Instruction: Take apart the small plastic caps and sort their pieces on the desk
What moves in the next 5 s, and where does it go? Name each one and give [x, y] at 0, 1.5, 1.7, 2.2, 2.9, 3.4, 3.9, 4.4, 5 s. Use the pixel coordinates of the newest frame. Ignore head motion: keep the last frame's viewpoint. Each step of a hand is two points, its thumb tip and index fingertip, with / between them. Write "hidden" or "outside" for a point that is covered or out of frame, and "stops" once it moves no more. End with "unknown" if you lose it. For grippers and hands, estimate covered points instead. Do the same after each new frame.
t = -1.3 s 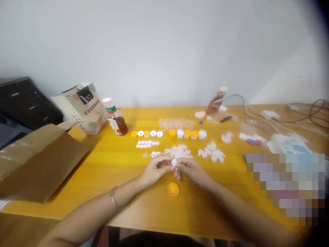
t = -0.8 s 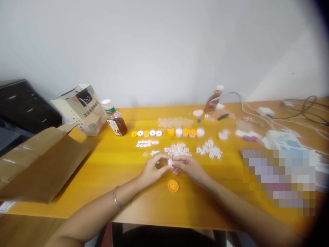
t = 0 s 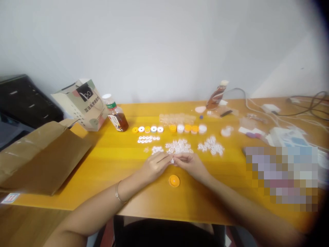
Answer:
small white slotted insert: [172, 161] [165, 154] [164, 152] [169, 152] [172, 158] [173, 163] [170, 163] stops
left hand: [170, 163]/[175, 157] [167, 158]/[167, 152] [165, 157]/[166, 150] [166, 157]/[170, 148] [171, 159]/[171, 159] [172, 162]/[173, 163] [170, 160]/[171, 161] stops
right hand: [173, 159]/[170, 159] [180, 151]/[185, 157] [186, 144]/[188, 149] [182, 146]/[181, 145] [177, 160]/[173, 159] [175, 158]/[177, 164] [184, 146]/[184, 152] [182, 144]/[182, 148] [176, 166]/[171, 166]

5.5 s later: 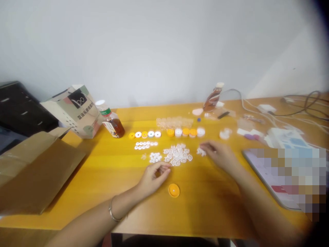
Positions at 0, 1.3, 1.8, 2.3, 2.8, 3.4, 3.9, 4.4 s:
orange plastic cap: [174, 190] [175, 187] [176, 185] [179, 167] [183, 139] [173, 139] stops
left hand: [169, 171]/[171, 168] [177, 198]/[174, 183] [175, 195]/[174, 182] [173, 194]/[175, 183] [175, 194]/[176, 182] [175, 194]/[176, 182] [174, 192]/[177, 182] [173, 192]/[178, 185]
right hand: [200, 147]/[199, 148] [177, 199]/[180, 185] [180, 191]/[182, 186] [182, 173]/[182, 169] [181, 143]/[186, 142] [173, 141]/[178, 140] [178, 172]/[181, 168] [175, 193]/[176, 184]

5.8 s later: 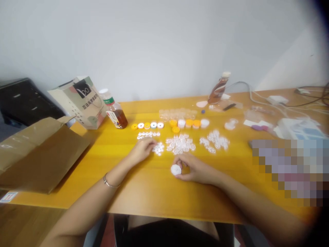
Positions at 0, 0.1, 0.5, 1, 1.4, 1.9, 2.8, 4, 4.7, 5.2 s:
left hand: [154, 144]/[157, 146] [154, 144]/[157, 146] [157, 145]/[160, 146] [177, 172]/[180, 172] [175, 169]/[177, 169] [177, 170]/[178, 169] [154, 145]/[154, 145] [171, 169]/[170, 168] [171, 168]/[171, 167] [174, 167]/[173, 166]

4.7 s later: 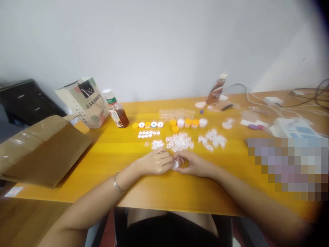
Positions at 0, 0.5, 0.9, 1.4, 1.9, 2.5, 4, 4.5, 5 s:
white disc with center hole: [175, 164] [174, 165] [174, 165] [174, 165] [177, 157] [154, 134] [135, 131] stops
white plastic cap: [227, 125] [227, 125] [227, 125] [227, 125] [227, 125] [227, 125] hidden [209, 127] [175, 168]
small white washer: hidden hidden hidden hidden [174, 165] [174, 165] hidden [154, 135] [155, 135]
left hand: [170, 164]/[170, 164] [173, 163]/[172, 162] [167, 156]/[166, 155] [147, 145]/[147, 147] [163, 151]/[166, 148] [150, 139]/[153, 138] [173, 166]/[179, 168] [155, 138]/[157, 136] [155, 135]/[158, 132]
right hand: [176, 168]/[174, 164] [176, 168]/[175, 165] [177, 168]/[173, 164] [178, 169]/[173, 164] [178, 161]/[176, 154] [178, 156]/[174, 150] unknown

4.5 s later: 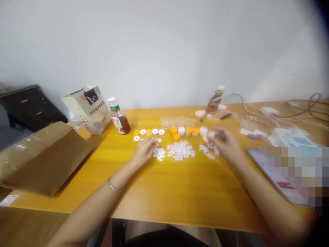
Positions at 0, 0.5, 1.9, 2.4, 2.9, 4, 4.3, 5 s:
white plastic cap: [210, 137] [177, 177] [178, 174] stops
right hand: [208, 136]/[210, 130] [179, 182]/[173, 173] [177, 180]/[178, 176] [177, 177]/[178, 173] [175, 176]/[179, 170] [180, 176]/[177, 161] [182, 173]/[179, 159] [180, 177]/[179, 167]

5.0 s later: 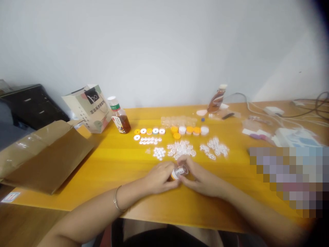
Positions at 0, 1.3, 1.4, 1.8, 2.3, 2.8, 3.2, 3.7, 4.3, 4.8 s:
clear plastic cover: [182, 170] [200, 125] [196, 120] [190, 121] hidden hidden hidden hidden hidden hidden
small white plastic insert: hidden [177, 170] [177, 170] [175, 168] [175, 164] [178, 158] [188, 140] [180, 145] [173, 160] [174, 161]
left hand: [180, 181]/[176, 176] [179, 183]/[184, 172] [179, 183]/[184, 168] [179, 180]/[183, 167] [179, 176]/[182, 169] [180, 176]/[182, 169] [183, 186]/[186, 173] [178, 187]/[179, 168] [172, 163]/[175, 157] [172, 162]/[176, 157]
right hand: [180, 177]/[179, 166] [200, 126]/[202, 122] [197, 121]/[197, 116] [188, 124]/[190, 119] [181, 130]/[180, 132] [182, 152]/[178, 152] [185, 141]/[184, 141] [179, 148]/[178, 153] [174, 162]/[173, 167] [174, 158]/[169, 156]

